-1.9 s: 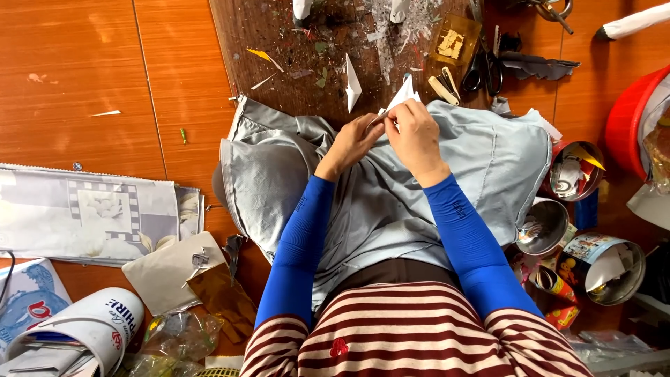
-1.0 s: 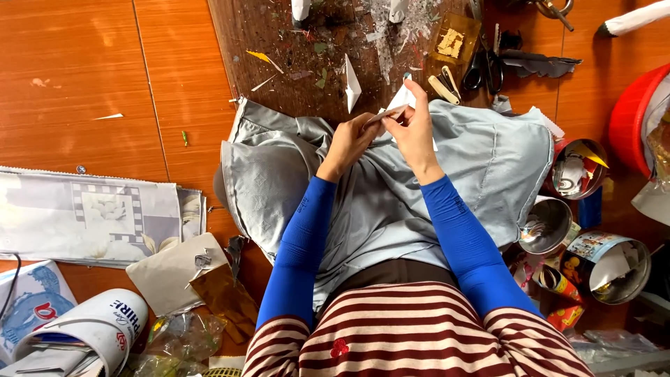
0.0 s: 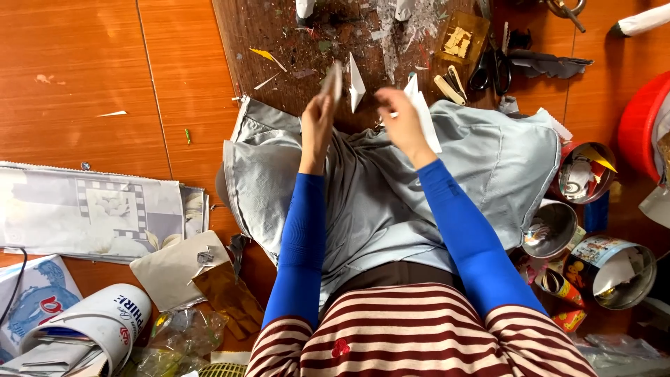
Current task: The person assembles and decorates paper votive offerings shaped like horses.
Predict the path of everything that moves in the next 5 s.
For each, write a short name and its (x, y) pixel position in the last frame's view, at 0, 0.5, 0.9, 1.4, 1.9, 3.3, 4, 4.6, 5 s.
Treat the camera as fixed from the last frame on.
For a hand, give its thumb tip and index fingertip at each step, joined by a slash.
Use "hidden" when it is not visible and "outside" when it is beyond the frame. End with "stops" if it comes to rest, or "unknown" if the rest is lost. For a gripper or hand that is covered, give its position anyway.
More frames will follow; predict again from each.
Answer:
folded white paper horse ear: (332, 84) (301, 90) stops
folded white paper horse ear: (356, 83) (346, 90) (365, 119) (362, 105) (364, 89) (349, 89) (355, 92) (361, 97) (364, 105)
long thin glue brush: (571, 16) (571, 16) (571, 16) outside outside outside stops
left hand: (333, 100)/(335, 97) (342, 99)/(336, 89) (361, 130)/(364, 120) (352, 110)/(353, 110) (357, 107)/(354, 92) (356, 109)/(350, 91) (359, 113)/(360, 98) (364, 119)/(371, 102) (364, 127)/(373, 107)
right hand: (381, 109)/(380, 93) (355, 134)/(347, 119) (369, 121)/(364, 101) (537, 7)/outside (566, 0)/outside (454, 71)/(454, 67) (383, 107)/(380, 98) (385, 113)/(381, 109) (386, 118)/(388, 96)

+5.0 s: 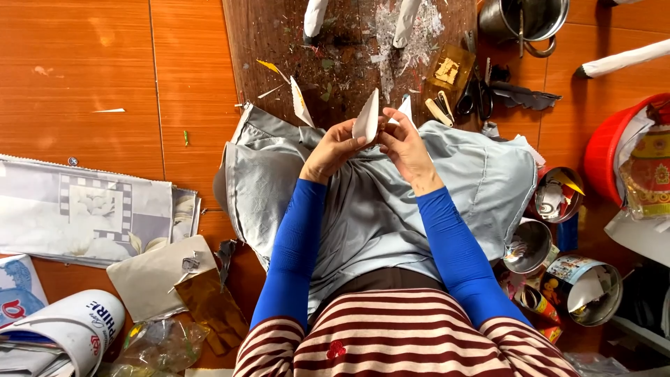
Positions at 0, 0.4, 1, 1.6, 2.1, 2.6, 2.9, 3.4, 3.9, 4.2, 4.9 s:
folded white paper horse ear: (366, 117) (371, 124) (358, 110) (370, 122) (373, 115) (377, 114) (380, 117) (378, 123) (354, 106) (296, 86) (285, 98)
left hand: (363, 138)/(371, 121) (365, 143)/(375, 126) (358, 130)/(368, 116) (365, 141)/(375, 129) (369, 133)/(373, 120) (372, 127)/(375, 122) (370, 130)/(371, 128) (368, 132)/(368, 131) (342, 119)/(345, 115) (304, 98)/(300, 94) (333, 107)/(359, 105)
right hand: (383, 132)/(384, 112) (381, 136)/(378, 118) (391, 131)/(381, 118) (383, 137)/(375, 121) (382, 121)/(382, 103) (376, 121)/(372, 108) (379, 123)/(380, 114) (395, 114)/(387, 112) (399, 117)/(396, 112) (414, 117)/(413, 113) (366, 124)/(369, 106)

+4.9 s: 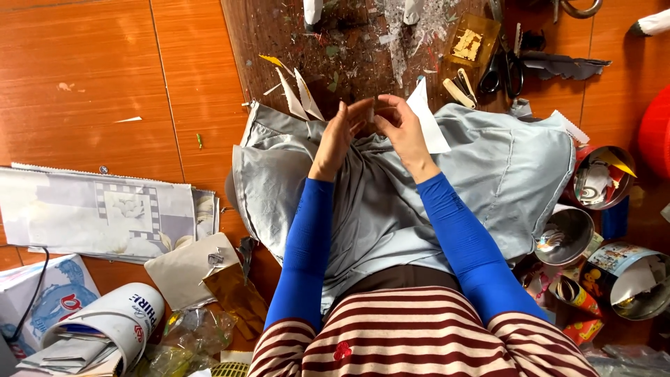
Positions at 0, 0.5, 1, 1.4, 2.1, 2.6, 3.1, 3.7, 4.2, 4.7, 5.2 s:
folded white paper horse ear: (308, 96) (308, 96) (308, 96) (308, 96) (308, 96) (298, 90) (303, 89) (306, 84) (307, 79) (312, 77) (306, 78)
folded white paper horse ear: (291, 96) (287, 80) (298, 82) (288, 80) (275, 93) (280, 101) (295, 89) (299, 84) stops
long thin glue brush: (556, 10) (556, 10) outside outside (538, 1) (413, 88) (348, 132) (351, 130) (346, 124) (358, 126) (351, 129)
left hand: (339, 103)/(367, 98) (301, 107)/(297, 88) (314, 115)/(313, 108) (312, 113)/(303, 101) (306, 112)/(295, 86) (318, 117)/(313, 103) (323, 98)/(329, 94) (323, 98)/(330, 95) (319, 101)/(326, 102) (321, 104)/(324, 106) (315, 101)/(321, 103)
right hand: (375, 118)/(377, 99) (435, 87)/(450, 70) (500, 27)/(502, 30) outside (525, 74)/(519, 56) (448, 135)/(437, 127) (398, 155)/(392, 139) (405, 154)/(398, 142) (408, 143)/(403, 131) (407, 142)/(404, 133) (404, 149)/(398, 140)

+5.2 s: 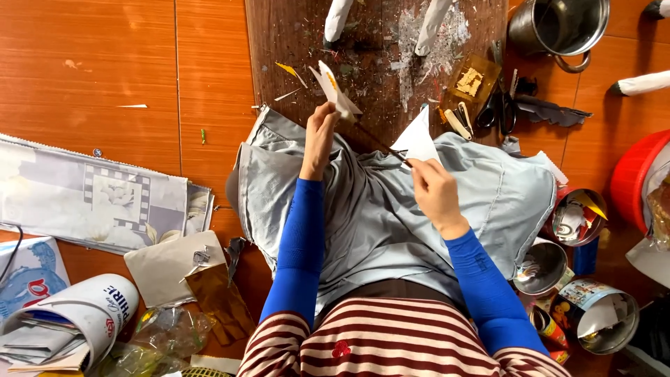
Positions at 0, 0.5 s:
long thin glue brush: (381, 141) (495, 86)
right hand: (419, 167)/(414, 158) (496, 122)/(496, 115)

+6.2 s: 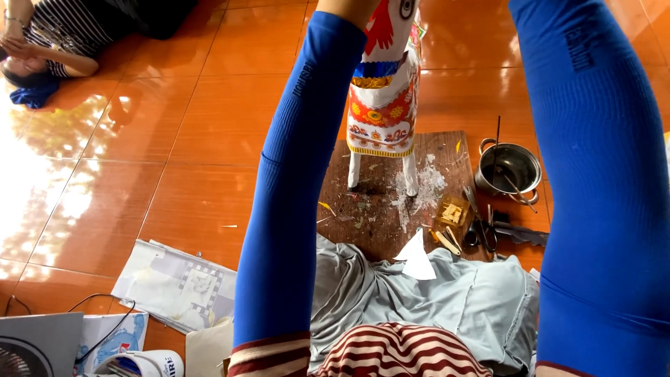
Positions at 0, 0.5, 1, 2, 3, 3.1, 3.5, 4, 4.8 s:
decorated white paper horse: (384, 89) (384, 89) (384, 89) (424, 94) (390, 108) (381, 107) (393, 115) (314, 139) (209, 188)

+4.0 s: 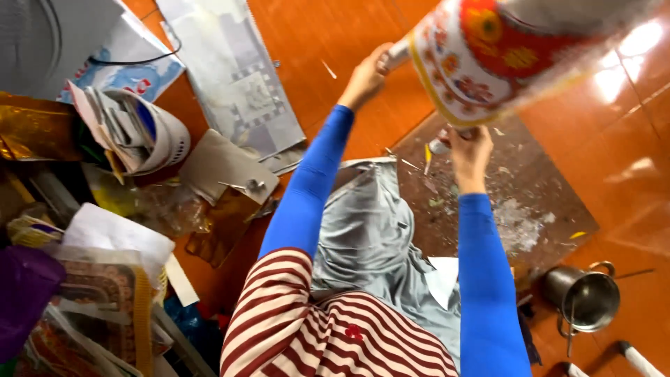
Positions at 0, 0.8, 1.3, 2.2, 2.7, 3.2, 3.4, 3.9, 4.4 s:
decorated white paper horse: (502, 52) outside outside stops
decorated white paper horse: (639, 361) (639, 361) (639, 361) (639, 361) (639, 361) outside outside outside outside
left hand: (383, 63)/(395, 47) (316, 55)/(313, 12) (326, 134)/(322, 119) (423, 260)/(425, 257) (396, 212)/(405, 200) (400, 212)/(405, 204) (395, 212)/(397, 206) (401, 216)/(400, 210) (417, 224)/(422, 217)
right hand: (451, 124)/(459, 119) (366, 101)/(375, 84) (386, 191)/(402, 170) (488, 334)/(494, 326) outside outside outside outside outside

